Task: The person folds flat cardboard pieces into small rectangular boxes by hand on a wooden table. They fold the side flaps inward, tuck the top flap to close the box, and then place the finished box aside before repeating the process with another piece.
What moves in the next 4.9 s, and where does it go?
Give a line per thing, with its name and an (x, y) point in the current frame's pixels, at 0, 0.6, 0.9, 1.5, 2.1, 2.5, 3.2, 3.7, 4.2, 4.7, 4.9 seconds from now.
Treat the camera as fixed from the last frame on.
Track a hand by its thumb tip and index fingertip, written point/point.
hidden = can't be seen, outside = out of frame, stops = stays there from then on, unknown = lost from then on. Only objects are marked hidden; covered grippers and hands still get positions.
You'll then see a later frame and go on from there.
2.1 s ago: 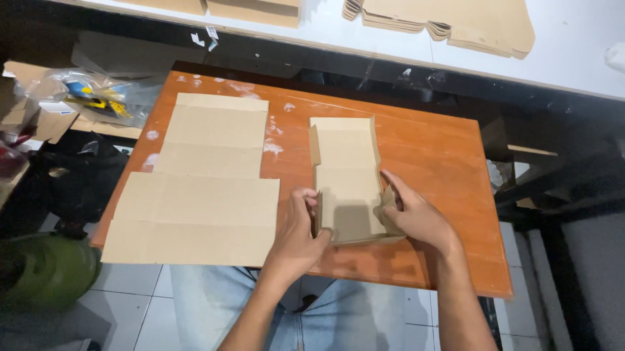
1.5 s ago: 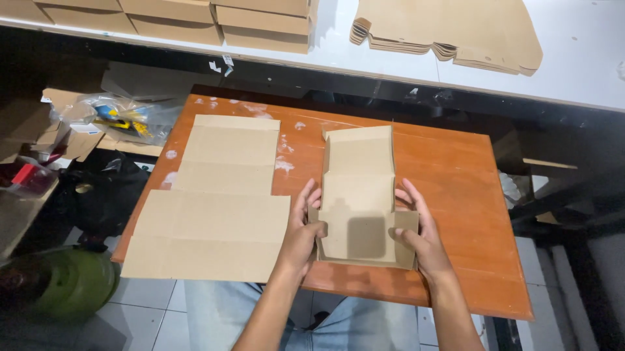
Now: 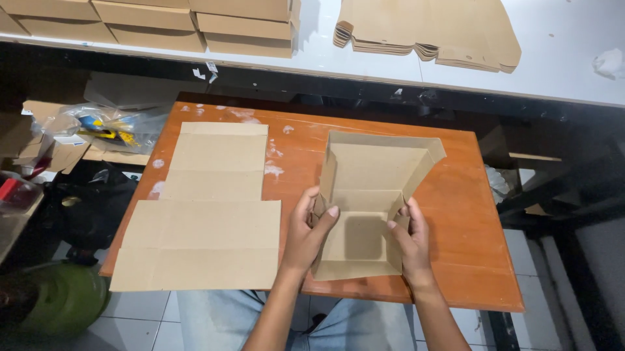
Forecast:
brown cardboard box: (365, 210) (360, 227) (358, 228) (356, 234) (349, 230) (352, 230) (353, 233) (353, 234) (344, 235) stops
left hand: (334, 205)/(333, 193) (322, 209)/(310, 177) (317, 208)/(306, 180) (303, 203)/(278, 180) (297, 201)/(294, 186) (287, 211)/(307, 206) (305, 209)/(321, 197) (290, 234)/(327, 222) (293, 273)/(318, 262) (308, 272)/(322, 259) (309, 270)/(318, 257)
right hand: (385, 223)/(396, 190) (398, 217)/(407, 203) (393, 218)/(411, 197) (399, 216)/(413, 197) (395, 220)/(405, 202) (400, 218)/(409, 199) (403, 280)/(406, 205) (373, 262)/(395, 195) (386, 254)/(385, 219) (400, 250)/(398, 235) (397, 254)/(402, 226)

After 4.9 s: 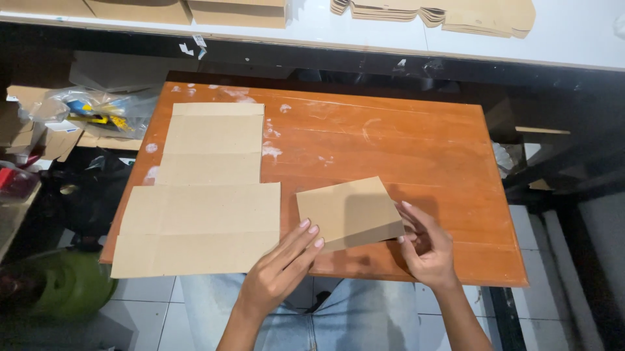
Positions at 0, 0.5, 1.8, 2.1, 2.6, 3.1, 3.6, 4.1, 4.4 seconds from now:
brown cardboard box: (350, 214) (351, 213) (351, 208) (351, 210) (349, 219) (344, 210) (342, 206) stops
left hand: (310, 254)/(320, 240) (316, 253)/(324, 236) (318, 239)/(323, 220) (319, 244)/(324, 224) (315, 259)/(324, 241) (327, 270)/(328, 241) (310, 242)/(321, 228) (312, 247)/(321, 230) (311, 246)/(313, 221)
right hand: (401, 234)/(406, 206) (398, 211)/(395, 187) (386, 184)/(378, 160) (387, 191)/(372, 164) (400, 260)/(387, 191) (386, 227)/(380, 197) (382, 232)/(383, 201) (380, 229)/(382, 205) (379, 225)/(381, 203)

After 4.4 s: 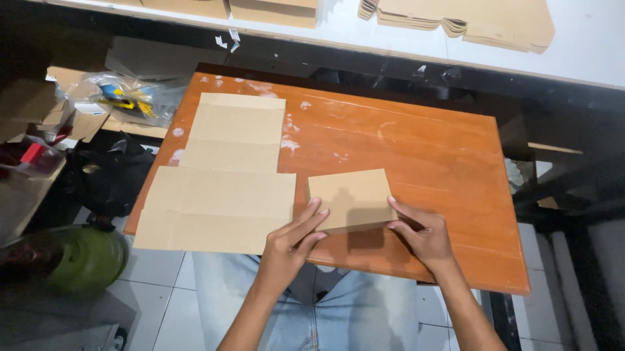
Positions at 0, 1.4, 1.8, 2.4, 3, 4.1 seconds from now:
brown cardboard box: (352, 201) (425, 101) outside outside hidden hidden
flat T-shaped cardboard sheet: (226, 175) (226, 175) (226, 175) (226, 175) (217, 179) (371, 215)
left hand: (323, 234)/(328, 211) (241, 214)/(249, 202) (206, 223)/(215, 208) (232, 254)/(229, 213) (224, 227)/(221, 231) (318, 273)/(312, 237)
right hand: (388, 224)/(392, 202) (452, 131)/(462, 78) outside unknown

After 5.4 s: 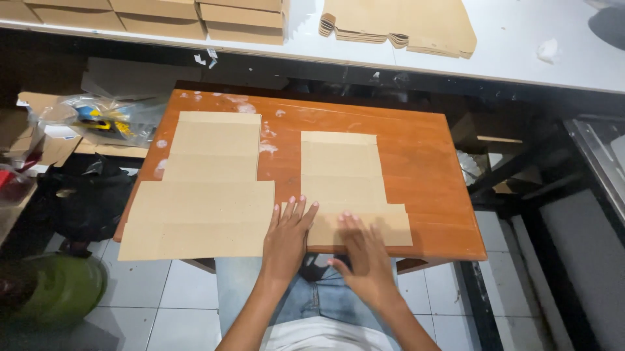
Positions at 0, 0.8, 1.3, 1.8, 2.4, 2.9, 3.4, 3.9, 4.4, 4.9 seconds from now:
flat T-shaped cardboard sheet: (344, 195) (339, 196) (342, 196) (344, 195) (342, 193) (345, 199) (353, 218) (354, 206) (348, 206) (348, 206)
left hand: (305, 224)/(316, 203) (314, 223)/(300, 229) (311, 207)/(311, 186) (314, 204)/(311, 184) (314, 203)/(311, 183) (331, 223)/(319, 194) (338, 275)/(348, 233) (352, 290)/(353, 243) (353, 149)/(343, 133) (322, 142)/(317, 134)
right hand: (325, 260)/(341, 218) (374, 226)/(372, 220) (332, 215)/(330, 193) (366, 216)/(372, 189) (324, 219)/(324, 189) (382, 192)/(387, 165) (352, 178)/(346, 144) (353, 150)/(351, 145) (360, 149)/(353, 143) (359, 141)/(363, 141)

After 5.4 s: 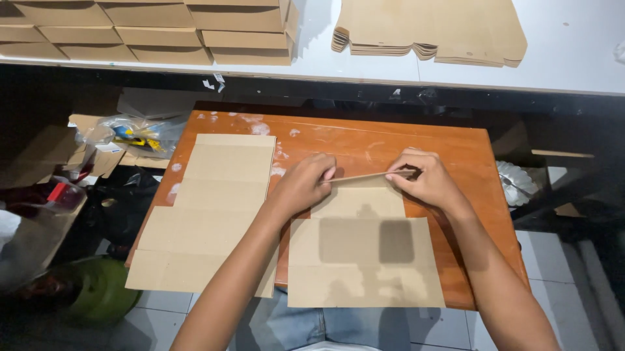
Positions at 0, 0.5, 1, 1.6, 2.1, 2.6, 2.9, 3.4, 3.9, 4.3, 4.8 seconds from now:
flat T-shaped cardboard sheet: (361, 239) (353, 237) (353, 237) (363, 238) (365, 236) (359, 240) (357, 237) (354, 224) (353, 226) (355, 222) (349, 218)
left hand: (329, 184)/(326, 180) (339, 222)/(344, 186) (346, 201)/(345, 183) (343, 238)/(319, 205) (343, 238)/(318, 205) (342, 243)/(318, 203) (313, 259)/(310, 242) (329, 299)/(325, 267) (322, 302)/(324, 278) (298, 276)/(282, 238) (334, 293)/(332, 267)
right hand: (388, 179)/(388, 177) (384, 214)/(379, 212) (342, 202)/(340, 178) (330, 200)/(333, 174) (380, 189)/(391, 165) (353, 274)/(343, 239) (355, 307)/(357, 263) (356, 189)/(351, 162) (339, 176)/(342, 153) (338, 280)/(332, 243) (357, 263)/(350, 246)

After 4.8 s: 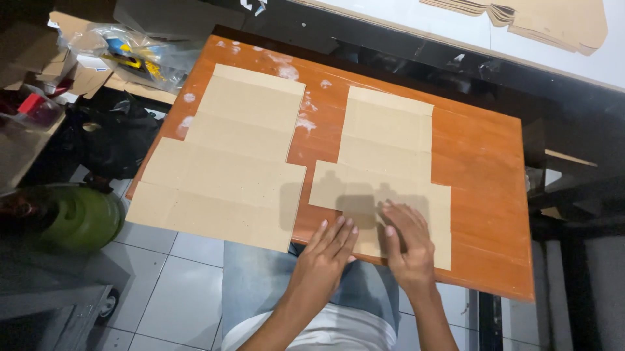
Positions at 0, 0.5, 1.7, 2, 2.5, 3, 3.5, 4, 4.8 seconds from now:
flat T-shaped cardboard sheet: (384, 182) (375, 177) (396, 188) (380, 185) stops
left hand: (353, 254)/(357, 229) (351, 257)/(353, 247) (356, 241)/(328, 195) (353, 241)/(365, 218) (361, 259)/(360, 229) (362, 264)/(356, 236) (363, 264)/(362, 229) (373, 201)/(349, 168) (385, 218)/(363, 181)
right hand: (386, 228)/(380, 211) (350, 252)/(361, 212) (386, 262)/(381, 255) (368, 264)/(362, 258) (362, 245)/(350, 217) (341, 222)/(339, 187) (349, 172)/(349, 141) (350, 166)/(355, 138) (348, 169)/(333, 155)

